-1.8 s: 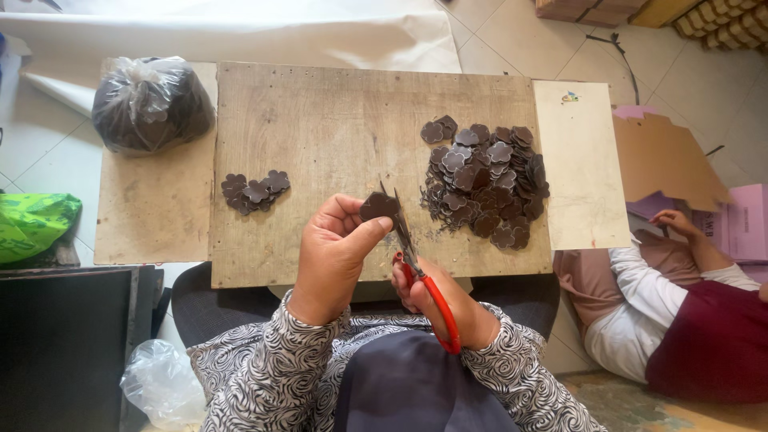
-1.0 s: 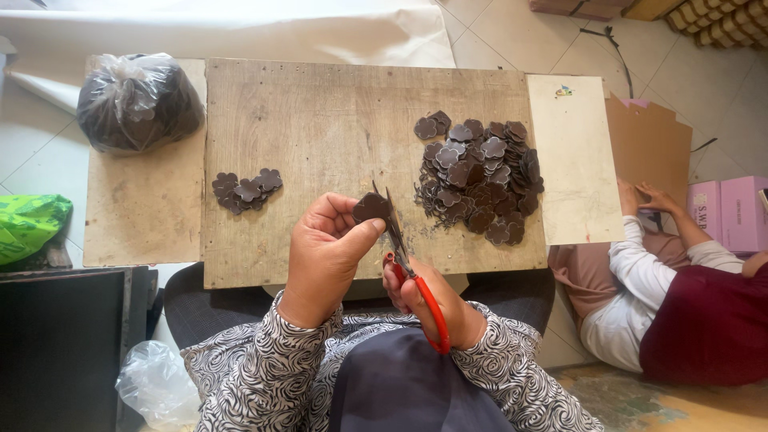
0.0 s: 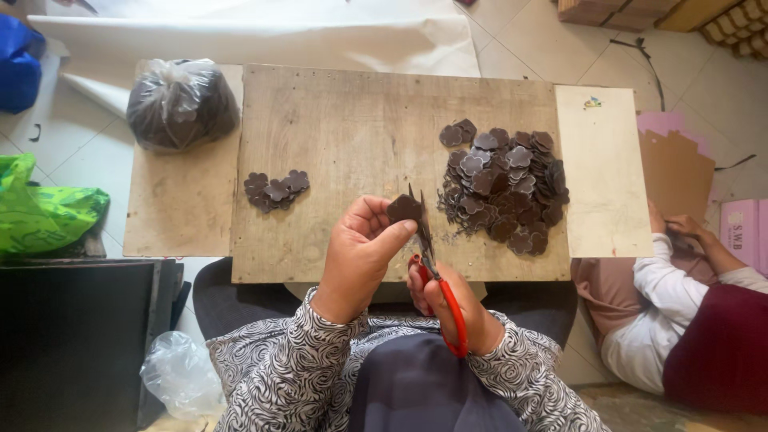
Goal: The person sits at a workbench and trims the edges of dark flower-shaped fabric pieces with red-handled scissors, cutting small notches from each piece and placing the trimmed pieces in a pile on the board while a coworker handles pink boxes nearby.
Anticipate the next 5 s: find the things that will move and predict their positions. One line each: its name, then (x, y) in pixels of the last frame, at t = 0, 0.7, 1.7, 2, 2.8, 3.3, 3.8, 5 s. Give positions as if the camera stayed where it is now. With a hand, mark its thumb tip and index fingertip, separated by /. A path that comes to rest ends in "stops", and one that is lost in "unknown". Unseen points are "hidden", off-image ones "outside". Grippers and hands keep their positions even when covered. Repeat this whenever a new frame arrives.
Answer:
red-handled scissors: (430, 263) (476, 183) (450, 191) (451, 189) (438, 203) (434, 208) (438, 208) (432, 205)
dark brown flower-shaped fabric piece: (404, 211) (446, 110) (425, 120) (421, 124) (412, 135) (407, 141) (409, 141) (401, 145)
left hand: (407, 225)/(400, 212) (447, 125)/(454, 133) (428, 135)/(430, 136) (426, 138)/(427, 135) (415, 149)/(415, 153) (410, 154)/(409, 154) (412, 155)/(413, 157) (402, 159)/(405, 155)
right hand: (433, 285)/(417, 292) (478, 195)/(450, 216) (453, 204)/(418, 211) (456, 204)/(431, 221) (447, 225)/(415, 231) (437, 228)/(410, 234) (447, 227)/(417, 238) (430, 233)/(416, 232)

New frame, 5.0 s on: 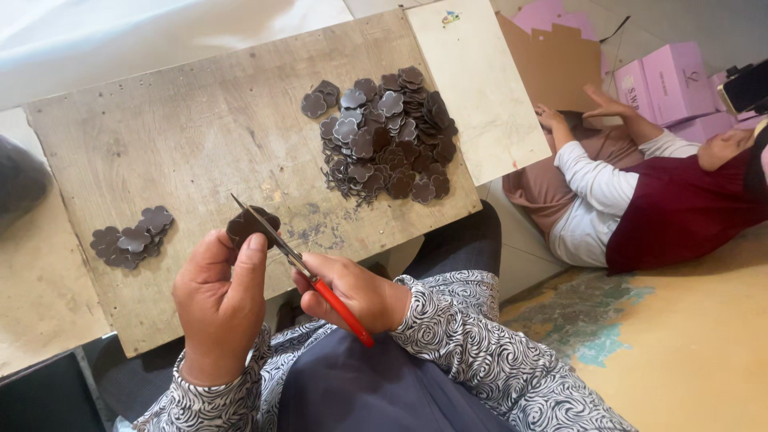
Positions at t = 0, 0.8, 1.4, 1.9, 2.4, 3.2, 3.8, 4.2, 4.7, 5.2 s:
red-handled scissors: (302, 268) (320, 257) (315, 252) (313, 264) (320, 259) (324, 256) (322, 257) stops
dark brown flower-shaped fabric piece: (252, 227) (278, 215) (274, 217) (263, 228) (274, 224) (279, 224) (279, 227) stops
left hand: (257, 241)/(261, 232) (284, 227)/(290, 222) (283, 226)/(287, 222) (264, 235)/(255, 225) (273, 229)/(274, 223) (284, 228)/(284, 220) (280, 233)/(282, 225) (280, 234)/(287, 227) (288, 235)/(293, 228) (282, 236)/(292, 234)
right hand: (300, 304)/(302, 289) (327, 285)/(311, 279) (316, 283)/(308, 271) (309, 300)/(308, 283) (323, 293)/(295, 258) (326, 284)/(307, 268) (326, 293)/(312, 277) (329, 291)/(297, 261) (330, 291)/(309, 275) (332, 292)/(304, 276)

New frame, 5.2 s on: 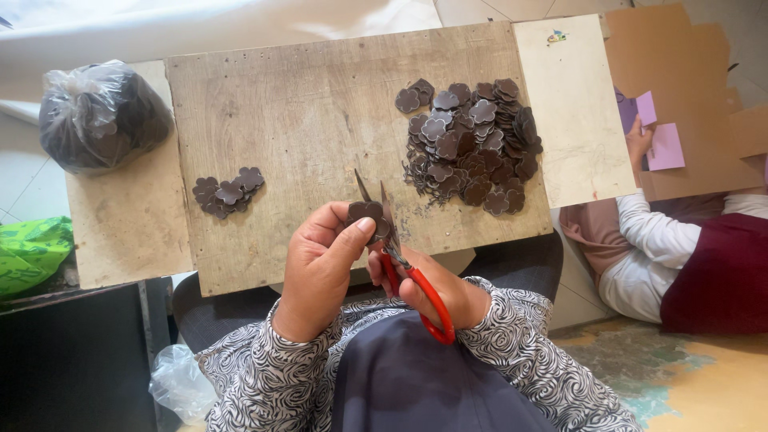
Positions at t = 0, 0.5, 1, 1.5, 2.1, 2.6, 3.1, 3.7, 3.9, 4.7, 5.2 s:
dark brown flower-shaped fabric piece: (366, 217) (377, 213) (379, 210) (381, 207) (357, 213) (356, 216) (354, 217) (352, 219) (351, 220) (356, 208) (353, 210)
left hand: (364, 222)/(373, 222) (373, 219)/(374, 216) (376, 217)/(379, 213) (380, 214)/(383, 212) (352, 210)/(357, 210) (352, 214)/(358, 212) unknown
right hand: (407, 287)/(371, 265) (404, 272)/(379, 263) (399, 268)/(380, 262) (398, 263)/(380, 261) (397, 274)/(375, 266) (396, 273)/(378, 274) (396, 274)/(380, 275) (394, 272)/(388, 281) (394, 271)/(388, 281) (397, 272)/(381, 270) (398, 271)/(385, 273)

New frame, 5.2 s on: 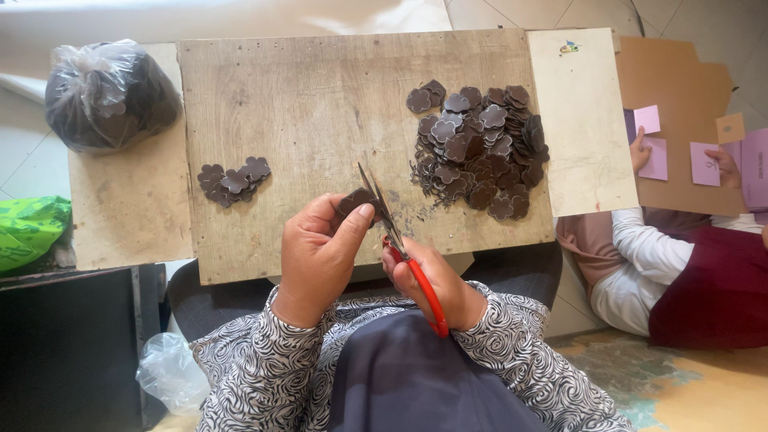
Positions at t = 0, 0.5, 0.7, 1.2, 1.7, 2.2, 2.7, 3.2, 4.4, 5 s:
dark brown flower-shaped fabric piece: (359, 206) (355, 207) (354, 208) (373, 191) (365, 192) (368, 196) (359, 200) (358, 199) (354, 203) (367, 202)
right hand: (401, 269)/(386, 270) (399, 269)/(388, 274) (396, 269)/(391, 275) (405, 258)/(392, 265) (396, 261)/(381, 263) (393, 265)/(376, 254) (384, 270)/(376, 263) (382, 270)/(377, 260) (381, 273)/(376, 265) (395, 271)/(378, 261)

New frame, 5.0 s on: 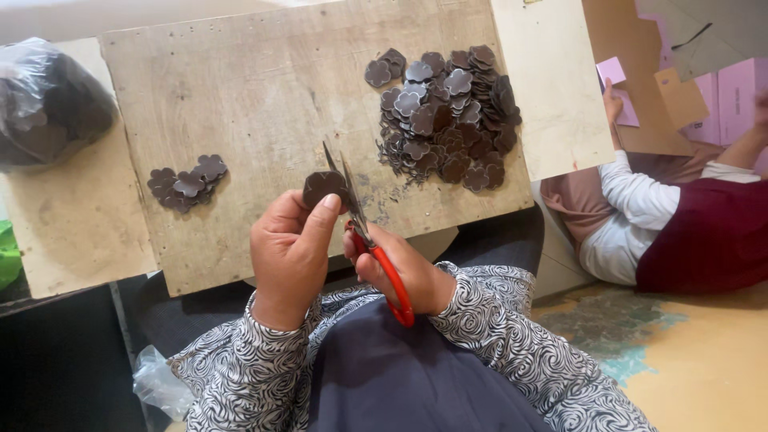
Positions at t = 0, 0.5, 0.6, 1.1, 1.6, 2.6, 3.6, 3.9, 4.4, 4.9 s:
red-handled scissors: (365, 236) (367, 233) (367, 232) (368, 231) (368, 232) (365, 236) (362, 235) (352, 239) (337, 241) (333, 238)
dark brown flower-shaped fabric piece: (326, 191) (332, 190) (332, 189) (325, 189) (322, 185) (323, 187) (320, 188) (306, 195) (288, 195) (281, 192)
left hand: (329, 201)/(334, 197) (334, 201)/(338, 195) (334, 201)/(338, 193) (327, 200)/(333, 194) (325, 198)/(330, 194) (326, 199)/(332, 194) (317, 199)/(323, 197) (304, 204)/(316, 200) (285, 208)/(295, 214) (280, 206)/(290, 209)
right hand: (361, 262)/(347, 251) (369, 257)/(351, 251) (371, 256)/(353, 252) (372, 255)/(355, 255) (369, 255)/(358, 256) (368, 262)/(355, 259) (363, 260)/(360, 263) (351, 263)/(354, 265) (334, 277)/(338, 270) (330, 278)/(333, 267)

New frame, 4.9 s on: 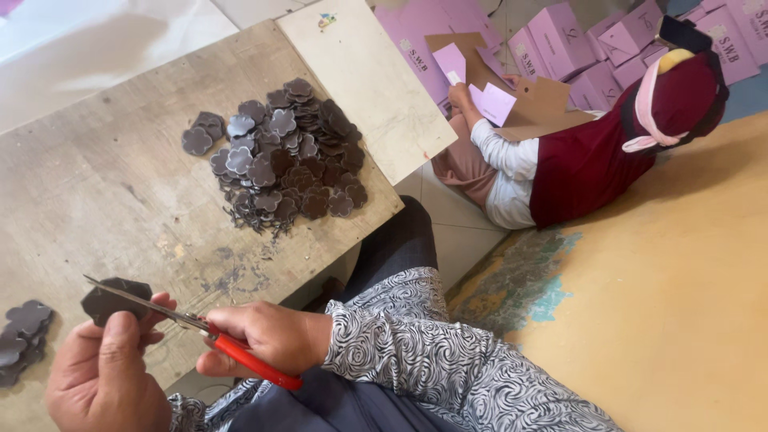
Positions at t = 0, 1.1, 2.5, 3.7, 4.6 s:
red-handled scissors: (197, 323) (229, 305) (237, 308) (232, 309) (227, 319)
dark brown flower-shaped fabric piece: (116, 301) (161, 279) (182, 292) (177, 295) (165, 309)
left hand: (120, 316)/(137, 313) (163, 296)/(164, 281) (185, 298)/(190, 291) (177, 300)/(183, 299) (175, 312)/(181, 310)
right hand: (201, 367)/(215, 350) (235, 334)/(235, 328) (247, 343)/(225, 321) (243, 339)/(234, 334) (238, 359)/(242, 336)

